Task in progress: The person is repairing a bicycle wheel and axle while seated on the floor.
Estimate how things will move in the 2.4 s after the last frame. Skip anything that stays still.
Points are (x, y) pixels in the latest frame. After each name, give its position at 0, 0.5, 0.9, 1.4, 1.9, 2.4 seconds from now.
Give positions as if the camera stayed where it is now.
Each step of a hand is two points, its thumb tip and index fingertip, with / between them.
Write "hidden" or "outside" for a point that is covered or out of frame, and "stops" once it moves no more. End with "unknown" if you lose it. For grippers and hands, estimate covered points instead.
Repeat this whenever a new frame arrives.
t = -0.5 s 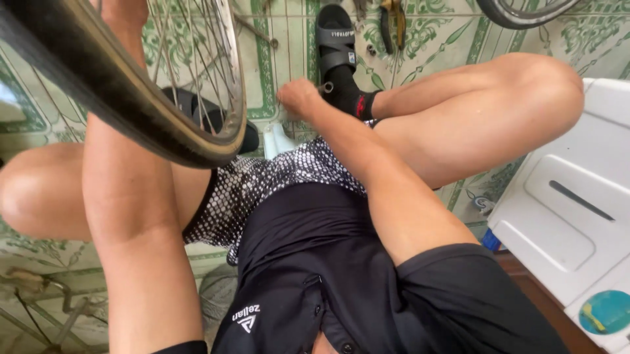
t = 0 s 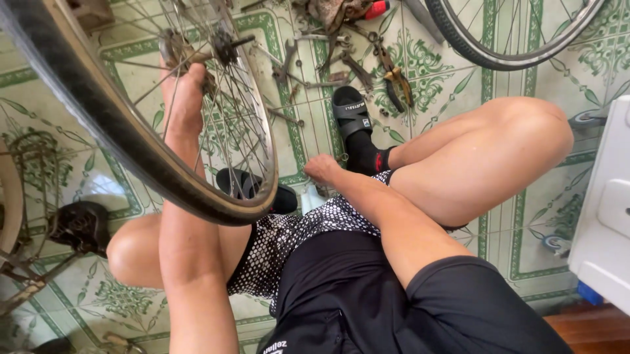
bicycle wheel with tan-sidewall tire: (172, 84) (172, 59) (235, 46) (239, 61) (240, 50) (252, 46)
small metal wrench: (317, 180) (314, 72) outside (220, 1) outside outside
round metal hub brake cover: (174, 49) (171, 40) (193, 40) (188, 48) (179, 42) (158, 41)
left hand: (200, 67)/(192, 46) (198, 60)/(190, 45) (228, 60)/(204, 26) (218, 61)/(183, 24) (202, 56)/(168, 30) (178, 56)/(164, 34)
right hand: (317, 173)/(317, 173) (309, 80)/(315, 64) (259, 60)/outside (186, 58)/outside (213, 35)/outside (226, 27)/outside

